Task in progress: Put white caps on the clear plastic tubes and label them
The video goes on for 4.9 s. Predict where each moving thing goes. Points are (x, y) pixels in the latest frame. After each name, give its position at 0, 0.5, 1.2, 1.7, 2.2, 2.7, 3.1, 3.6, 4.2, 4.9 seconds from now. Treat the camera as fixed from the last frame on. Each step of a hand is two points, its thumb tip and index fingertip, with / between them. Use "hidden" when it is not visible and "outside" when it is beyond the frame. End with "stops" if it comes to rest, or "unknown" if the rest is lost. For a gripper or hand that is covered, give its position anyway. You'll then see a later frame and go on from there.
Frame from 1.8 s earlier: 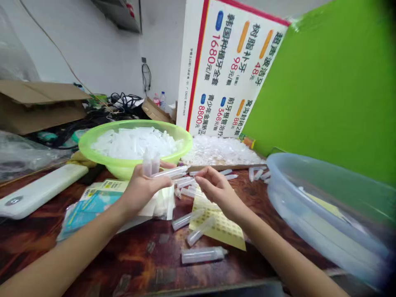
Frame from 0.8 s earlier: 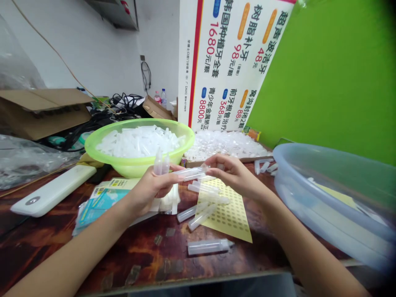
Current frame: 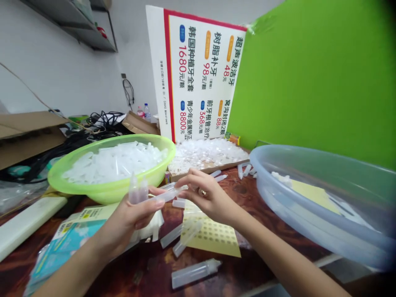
clear plastic tube: (168, 195) (165, 196) (161, 196) (163, 196) (167, 201) (168, 203) (173, 226) (167, 230) stops
clear plastic tube: (143, 190) (142, 191) (131, 190) (128, 193) (137, 197) (160, 218) (163, 208) (167, 196) (169, 196) (168, 200)
clear plastic tube: (134, 190) (133, 191) (125, 190) (124, 193) (131, 196) (156, 229) (154, 216) (152, 200) (146, 201) (151, 208)
left hand: (162, 199)/(164, 196) (164, 195)/(165, 195) (159, 196)/(163, 194) (157, 198)/(160, 196) (159, 207)/(166, 203) (166, 216)/(173, 200) (169, 228)/(179, 213) (167, 203)/(164, 201) (167, 199)/(170, 195) (166, 204)/(170, 195)
right hand: (176, 193)/(174, 192) (173, 193)/(173, 193) (174, 193)/(171, 189) (174, 196)/(167, 187) (178, 197)/(171, 193) (172, 192)/(188, 204) (200, 168)/(209, 160) (190, 180)/(186, 168) (179, 195)/(177, 192) (172, 203)/(174, 192)

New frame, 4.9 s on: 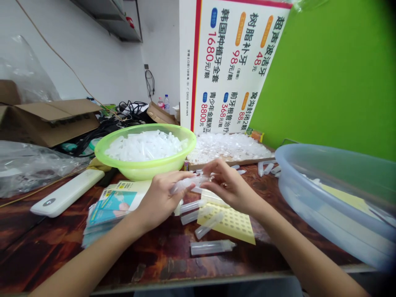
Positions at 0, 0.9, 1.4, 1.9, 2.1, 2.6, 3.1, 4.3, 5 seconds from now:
clear plastic tube: (197, 181) (197, 179) (200, 176) (200, 204) (203, 210) (203, 210) (203, 210) hidden hidden
clear plastic tube: (180, 186) (174, 179) (189, 201) (189, 193) (189, 190) (188, 184) (191, 187) (208, 193) (237, 285)
left hand: (193, 185)/(196, 178) (195, 179)/(194, 187) (190, 187)/(194, 176) (187, 199)/(204, 193) (197, 190)/(196, 181) (199, 186)/(195, 187) (202, 189)/(201, 194) (196, 197)/(201, 189) (236, 289)/(240, 291)
right hand: (200, 184)/(201, 176) (200, 183)/(202, 178) (207, 165)/(209, 191) (228, 151)/(234, 149) (231, 149)/(227, 145) (207, 186)/(209, 182) (205, 188)/(205, 183) (213, 172)/(211, 198) (244, 230)/(246, 239)

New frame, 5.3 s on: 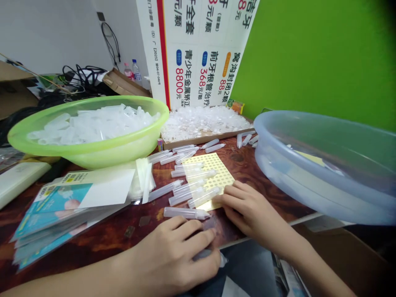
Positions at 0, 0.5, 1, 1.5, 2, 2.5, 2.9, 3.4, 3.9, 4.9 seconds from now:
clear plastic tube: (209, 257) (207, 232) (218, 260) (219, 266) (201, 269) (197, 223) (195, 223) (196, 224) (197, 221) (194, 251)
left hand: (213, 256)/(218, 253) (207, 247)/(217, 248) (215, 270)/(216, 264) (215, 282)/outside (202, 249)/(203, 255) (205, 227)/(200, 231) (204, 228)/(199, 229) (205, 227)/(199, 230) (204, 228)/(203, 226) (202, 261)/(209, 195)
right hand: (223, 203)/(219, 210) (205, 204)/(200, 208) (200, 203)/(199, 209) (199, 202)/(196, 206) (198, 202)/(197, 212) (217, 209)/(215, 224) (205, 218)/(209, 236) (205, 211)/(214, 229) (209, 199)/(213, 218) (211, 200)/(207, 204)

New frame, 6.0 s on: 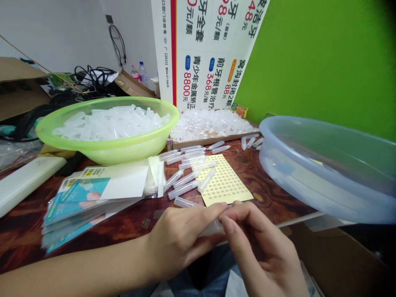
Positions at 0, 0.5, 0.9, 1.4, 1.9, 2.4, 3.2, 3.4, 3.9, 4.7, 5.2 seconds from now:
clear plastic tube: (212, 228) (207, 222) (210, 223) (214, 222) (212, 224) (212, 226) (257, 191) (247, 145) hidden hidden hidden
clear plastic tube with white cap: (188, 204) (188, 204) (188, 204) (188, 204) (188, 204) (188, 204) (199, 209) (202, 211) (209, 223) (203, 202) (197, 188)
left hand: (222, 241)/(228, 209) (218, 232)/(221, 203) (216, 234)/(222, 206) (210, 227)/(216, 220) (215, 233)/(221, 221) (217, 239)/(223, 222) (206, 220)/(206, 209) (202, 219)/(204, 210) (208, 222)/(207, 219) (200, 219)/(203, 217) (197, 195)/(197, 183)
right hand: (224, 219)/(217, 230) (231, 239)/(214, 216) (227, 226)/(215, 218) (218, 222)/(221, 212) (216, 230)/(210, 227) (216, 232)/(210, 238) (268, 200)/(277, 197) (245, 156)/(240, 156) (227, 148)/(217, 144) (182, 148)/(174, 137) (214, 205)/(206, 203)

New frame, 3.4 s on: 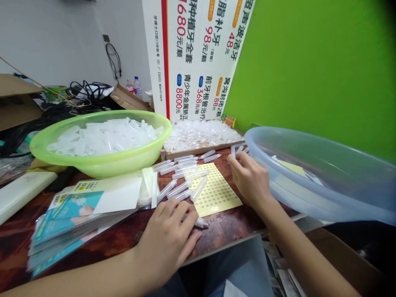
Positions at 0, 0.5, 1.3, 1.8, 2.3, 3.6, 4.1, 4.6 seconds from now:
clear plastic tube with white cap: (194, 220) (202, 232) (195, 211) (189, 197) (188, 206) (193, 209) (193, 209) (200, 226)
left hand: (195, 228)/(197, 219) (201, 230)/(200, 228) (193, 228)/(196, 226) (189, 204)/(189, 193) (196, 215)/(193, 208) (206, 216)/(204, 217) (205, 216)/(200, 219) (210, 234)/(203, 237)
right hand: (233, 165)/(229, 165) (218, 157)/(209, 153) (175, 159)/(167, 149) (207, 213)/(199, 212) (210, 212)/(205, 214) (208, 200)/(204, 203) (216, 198)/(213, 205) (212, 213)/(211, 228)

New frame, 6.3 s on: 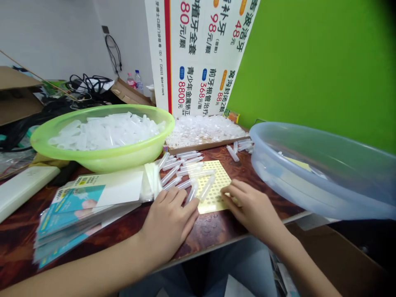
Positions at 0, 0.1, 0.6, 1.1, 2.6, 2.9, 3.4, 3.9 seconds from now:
clear plastic tube with white cap: (191, 194) (193, 194) (190, 196) (185, 199) (193, 206) (194, 208) (200, 216) (197, 217)
left hand: (193, 211)/(195, 205) (197, 216)/(196, 208) (203, 233)/(204, 228) (190, 193)/(189, 198) (206, 211)/(204, 212) (207, 213)/(205, 212) (207, 220)/(210, 214) (203, 216)/(205, 218)
right hand: (224, 193)/(222, 197) (218, 204)/(214, 208) (214, 204)/(210, 206) (214, 208)/(210, 208) (202, 200)/(200, 209) (205, 205)/(200, 207) (216, 229)/(208, 219) (206, 222)/(196, 217)

